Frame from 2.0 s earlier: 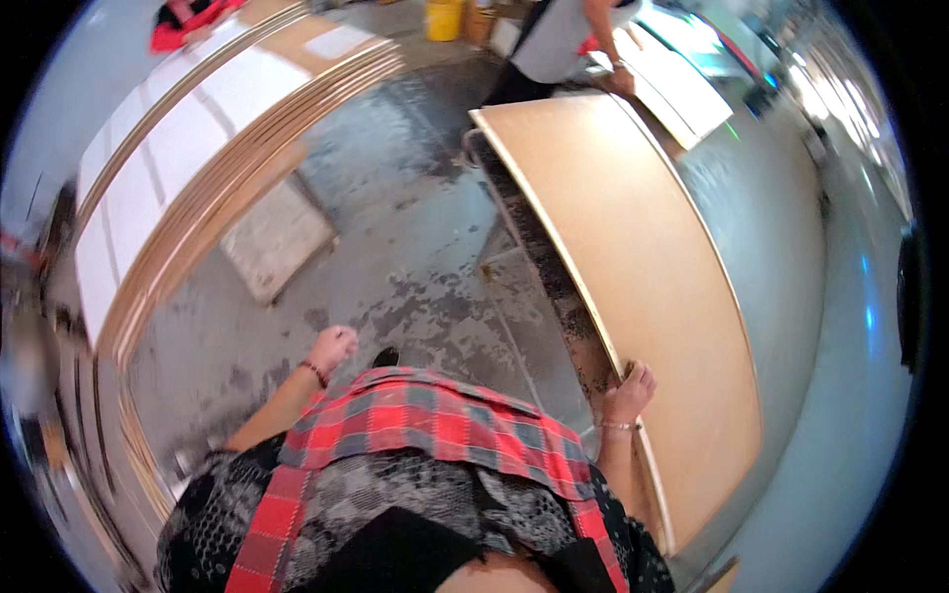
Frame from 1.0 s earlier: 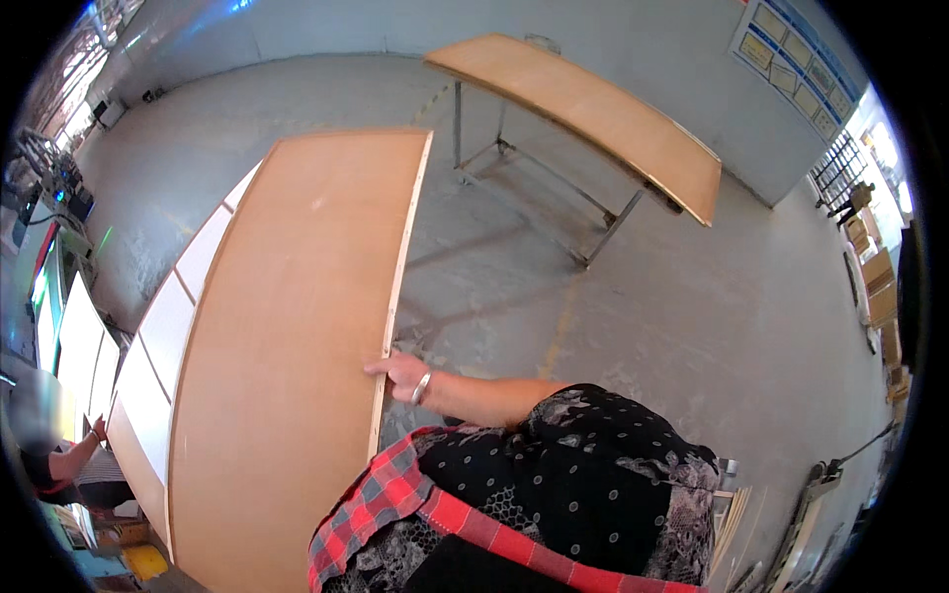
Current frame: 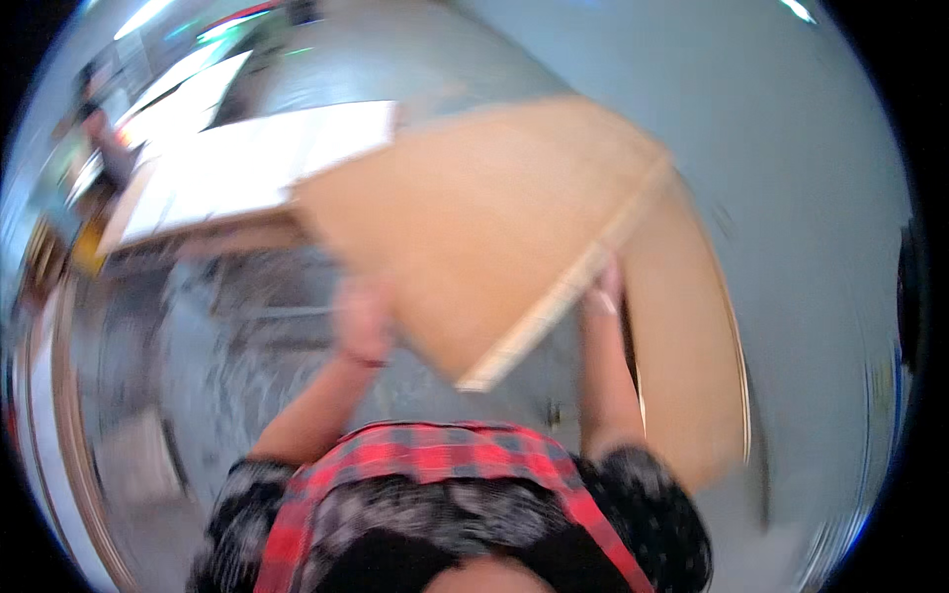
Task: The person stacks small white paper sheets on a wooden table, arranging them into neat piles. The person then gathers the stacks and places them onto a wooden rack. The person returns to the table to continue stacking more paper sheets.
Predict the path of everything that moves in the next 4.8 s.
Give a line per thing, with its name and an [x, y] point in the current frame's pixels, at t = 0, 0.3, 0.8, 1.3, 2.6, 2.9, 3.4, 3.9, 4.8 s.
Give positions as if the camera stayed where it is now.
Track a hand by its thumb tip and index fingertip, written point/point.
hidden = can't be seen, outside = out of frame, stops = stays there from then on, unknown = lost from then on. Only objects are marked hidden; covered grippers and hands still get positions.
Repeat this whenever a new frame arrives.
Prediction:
large wooden tray board: [486, 222] [546, 261] [620, 300] [692, 351] [579, 192] stops
left hand: [391, 306]/[391, 296] [515, 402]/[519, 399] [478, 326]/[491, 336] [636, 463]/[615, 478] [273, 342]/[277, 352] [244, 307]/[245, 317] [176, 257]/[177, 260] [186, 232]/[182, 226] [185, 234]/[182, 224]
right hand: [612, 234]/[594, 226] [619, 361]/[606, 359] [665, 397]/[660, 404] [748, 416]/[748, 421] [383, 290]/[386, 287] [275, 234]/[278, 234] [191, 233]/[195, 220] [198, 225]/[201, 224] [195, 221]/[197, 202]

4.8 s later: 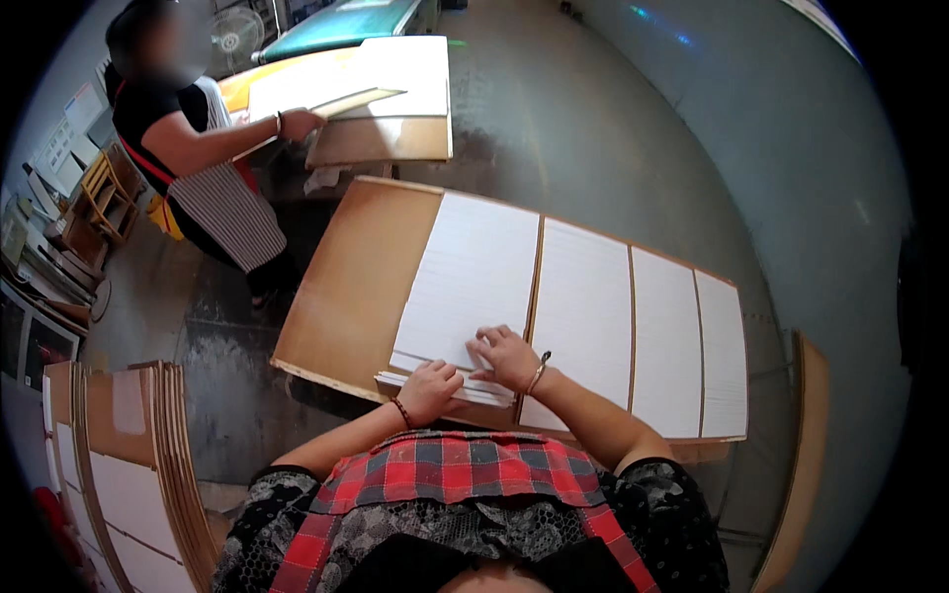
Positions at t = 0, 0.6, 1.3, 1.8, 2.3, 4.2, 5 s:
stack of white strips: [442, 390] [429, 378] [432, 366] [437, 363] [436, 361] [338, 363] [338, 363]
left hand: [461, 405]/[452, 389] [465, 402]/[458, 374] [467, 393]/[459, 346] [473, 397]/[468, 343] [475, 394]/[469, 333] [464, 303]/[461, 292] [462, 303]/[460, 284]
right hand: [473, 382]/[469, 346] [478, 387]/[472, 368] [487, 339]/[483, 325] [497, 319]/[491, 304] [502, 302]/[501, 283] [491, 299]/[494, 297] [486, 287]/[493, 284]

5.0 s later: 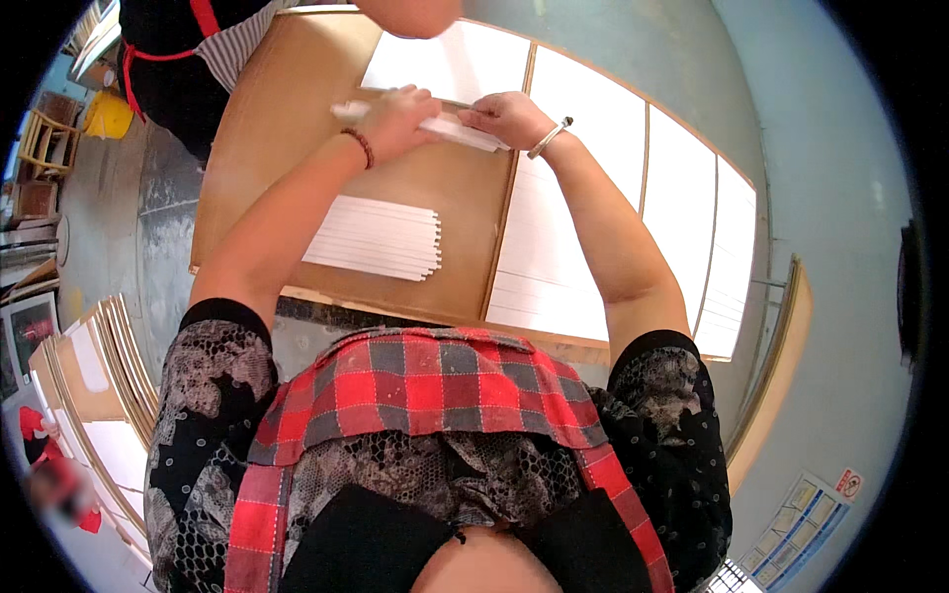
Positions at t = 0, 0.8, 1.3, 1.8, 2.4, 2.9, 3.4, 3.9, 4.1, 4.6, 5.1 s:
small bunch of white strips: [423, 125] [419, 108] [335, 85] [323, 105] stops
stack of white strips: hidden hidden hidden hidden [430, 249] [430, 244] [436, 252] [438, 254] [440, 256] [450, 244] [455, 224]
left hand: [436, 135]/[432, 113] [414, 118]/[418, 96] [338, 125]/[341, 78] [432, 283]/[434, 243] [432, 259]/[431, 252] [428, 251]/[435, 239] [440, 265]/[437, 237] [440, 269]/[432, 244] [444, 269]/[440, 239] [453, 263]/[446, 217] [462, 248]/[455, 189]
right hand: [466, 116]/[475, 112] [597, 350]/[602, 347] [541, 292]/[548, 282] [461, 266]/[470, 233] [461, 254]/[468, 242] [464, 242]/[463, 223] [468, 254]/[464, 233] [470, 237]/[462, 200] [470, 238]/[466, 217] [476, 205]/[474, 185] [489, 185]/[487, 163]

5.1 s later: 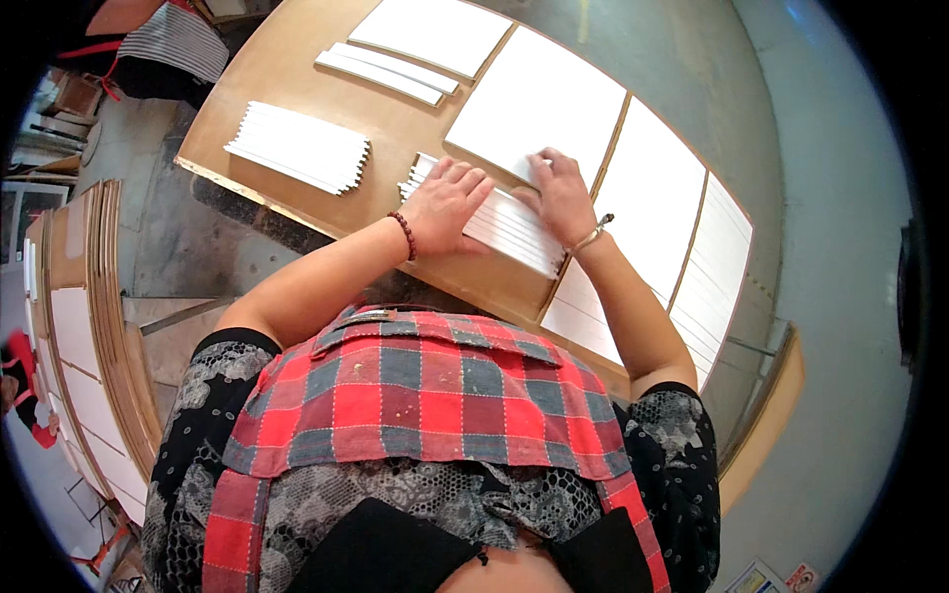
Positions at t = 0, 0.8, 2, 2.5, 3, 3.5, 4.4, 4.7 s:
stack of white strips: hidden hidden hidden hidden [579, 331] [584, 344] [595, 319] [596, 317]
left hand: [483, 245]/[490, 184] [476, 259]/[503, 193] [458, 247]/[484, 173] [549, 322]/[563, 281] [575, 337]/[578, 326] [577, 347]/[592, 325] [598, 334]/[614, 300] [596, 333]/[612, 291]
right hand: [522, 190]/[525, 168] [537, 172]/[550, 151] [542, 233]/[553, 217] [592, 341]/[605, 317] [599, 324]/[609, 306] [600, 331]/[596, 320] [601, 320]/[601, 305] [615, 303]/[615, 282]

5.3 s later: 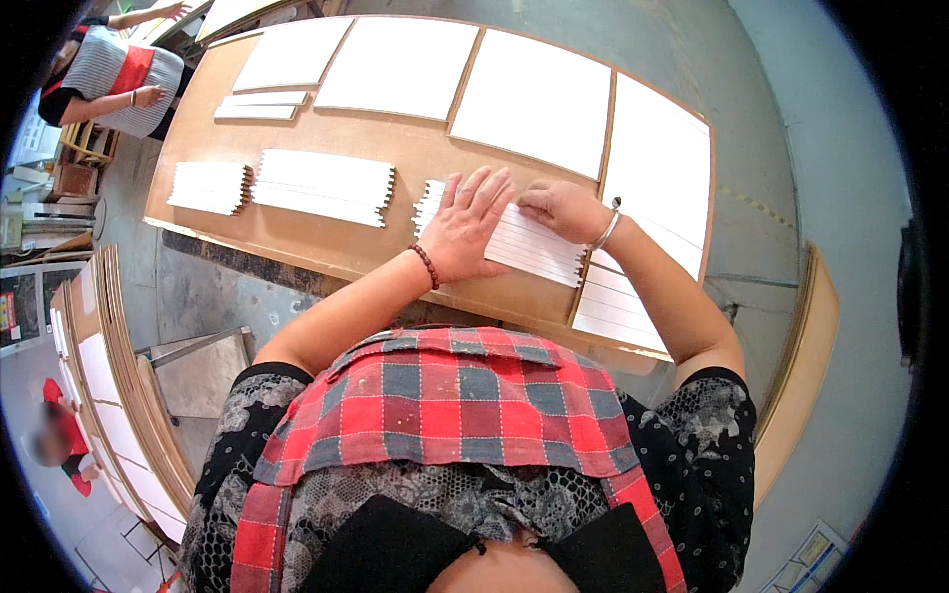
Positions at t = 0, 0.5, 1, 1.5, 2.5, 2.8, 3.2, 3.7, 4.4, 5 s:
stack of white strips: [501, 234] [500, 229] [488, 226] [482, 218] stops
stack of white strips: hidden hidden hidden hidden [615, 322] [614, 314] [620, 303] [627, 296] [628, 283] [610, 316]
left hand: [506, 262]/[507, 190] [504, 264]/[504, 187] [488, 259]/[489, 182] [584, 332]/[583, 293] [620, 339]/[625, 317] [619, 336]/[625, 308] [626, 328]/[633, 285] [629, 320]/[638, 265] [636, 315]/[646, 250] [665, 246]/[669, 210]
right hand: [533, 203]/[528, 189] [552, 202]/[549, 188] [575, 249]/[596, 221] [632, 336]/[637, 316] [653, 308]/[648, 289] [657, 291]/[655, 268] [654, 292]/[650, 272] [660, 264]/[658, 244] [664, 249]/[656, 239] [672, 221]/[674, 206]

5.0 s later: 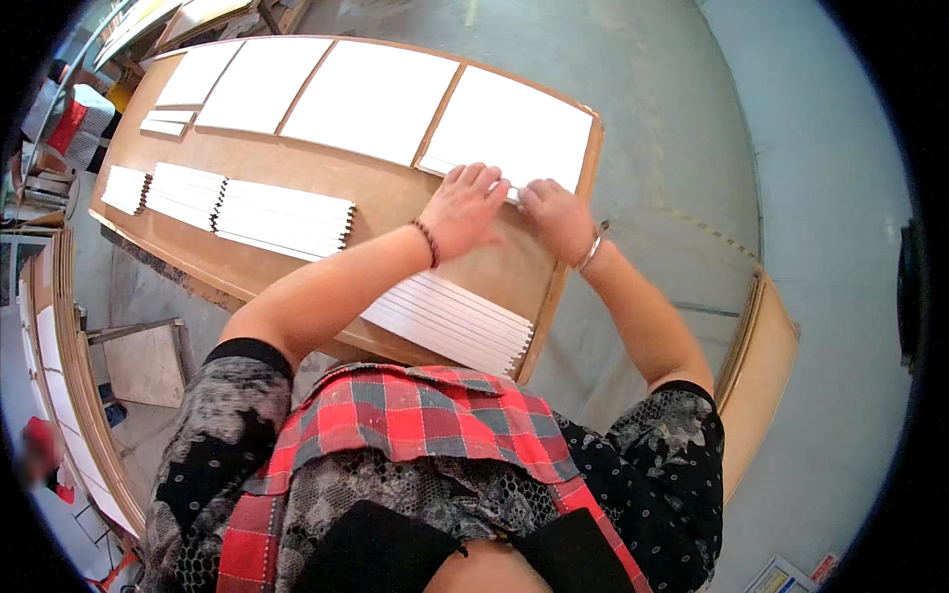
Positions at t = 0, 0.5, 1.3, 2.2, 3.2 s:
stack of white strips: [497, 188] [486, 214] [494, 206] [497, 199] [497, 197]
single white strip: hidden hidden hidden [531, 100] [512, 89]
left hand: [501, 241]/[503, 200] [484, 228]/[488, 201] [492, 228]/[506, 190] [498, 217]/[501, 164] [494, 225]/[509, 169]
right hand: [524, 214]/[529, 197] [526, 195]/[525, 174] [535, 169]/[534, 155] [527, 181]/[530, 180] [542, 127]/[546, 116]

